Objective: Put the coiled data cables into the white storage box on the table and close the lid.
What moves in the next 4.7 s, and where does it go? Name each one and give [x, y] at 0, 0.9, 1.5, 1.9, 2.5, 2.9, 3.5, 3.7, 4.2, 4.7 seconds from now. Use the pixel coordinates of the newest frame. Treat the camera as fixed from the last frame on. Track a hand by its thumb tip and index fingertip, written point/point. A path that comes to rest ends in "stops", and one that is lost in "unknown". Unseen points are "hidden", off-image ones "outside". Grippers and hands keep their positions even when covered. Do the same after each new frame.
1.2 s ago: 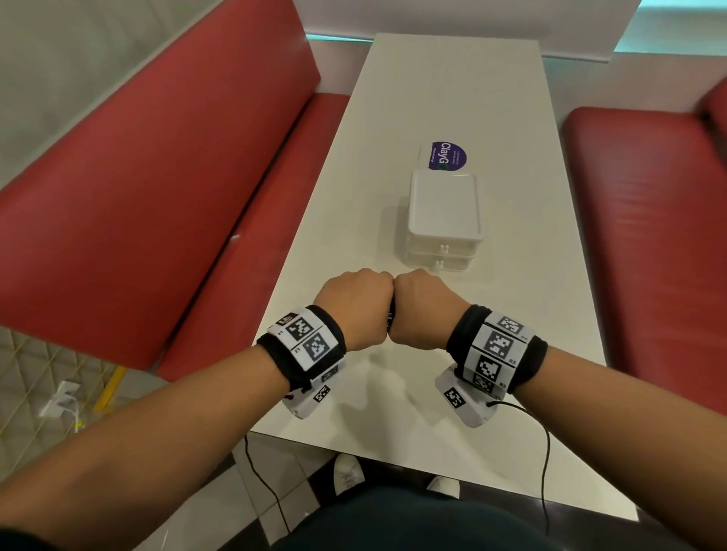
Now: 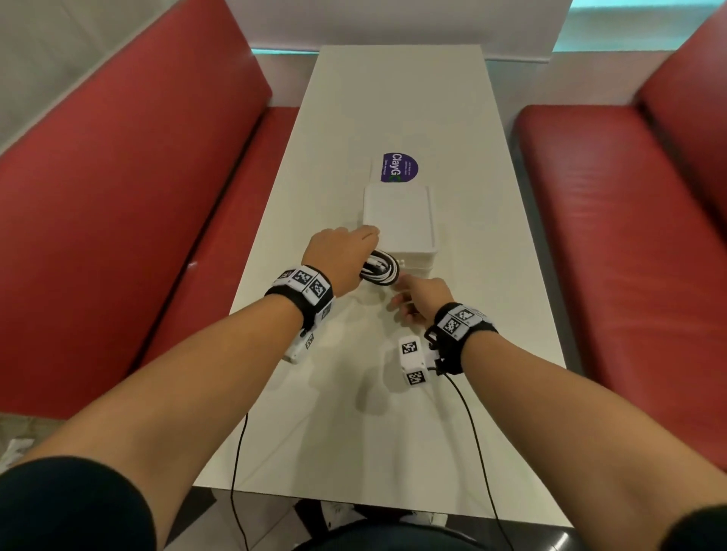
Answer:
coiled black and white data cables: [378, 268] [368, 265] [381, 273] [396, 302] [398, 296] [388, 284] [390, 287] [392, 295] [386, 301] [371, 306]
clear plastic drawer: [404, 272] [381, 291] [384, 311] stops
left hand: [353, 264]/[370, 240] [340, 265]/[361, 234] [352, 267]/[363, 252] [377, 313]/[378, 295] [379, 296]/[380, 293] [375, 293]/[365, 279] [384, 301]/[367, 285] [390, 319]/[374, 285] [391, 318]/[383, 280] [348, 335]/[359, 315]
right hand: [399, 280]/[397, 294] [404, 299]/[395, 300] [398, 268]/[403, 254] [393, 295]/[385, 289] [426, 322]/[421, 319] [394, 326]/[399, 325] [403, 326]/[392, 286] [405, 318]/[392, 286] [388, 312]/[386, 281] [386, 312]/[383, 285]

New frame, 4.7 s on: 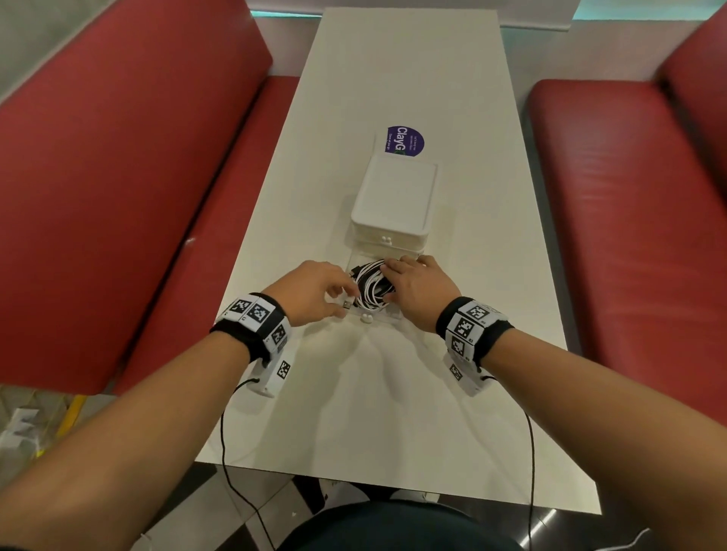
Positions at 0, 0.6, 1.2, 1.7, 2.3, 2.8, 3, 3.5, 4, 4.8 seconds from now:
coiled black and white data cables: [370, 285] [378, 284] [379, 285] [380, 290] [388, 291] [387, 291] [387, 290] [389, 302] [385, 294] [384, 294]
white storage box: [395, 202] [395, 202] [395, 202] [395, 202] [395, 202] [395, 202] [395, 202] [387, 221] [385, 227] [380, 230]
clear plastic drawer: [375, 291] [375, 291] [375, 291] [375, 291] [375, 291] [375, 291] [375, 291] [385, 315] [378, 312] [379, 312]
left hand: [346, 314]/[357, 295] [366, 304]/[364, 296] [351, 322]/[372, 313] [369, 323]/[380, 312] [355, 325]/[376, 293] [348, 329]/[390, 292] [370, 329]/[386, 298] [395, 350]/[386, 313] [385, 337]/[414, 295] [382, 324]/[400, 290]
right hand: [385, 292]/[384, 264] [386, 294]/[383, 265] [383, 295]/[385, 272] [380, 310]/[386, 284] [379, 320]/[391, 277] [388, 308]/[402, 285] [382, 320]/[398, 288] [403, 264]/[398, 236] [402, 266]/[394, 241] [400, 267]/[392, 246]

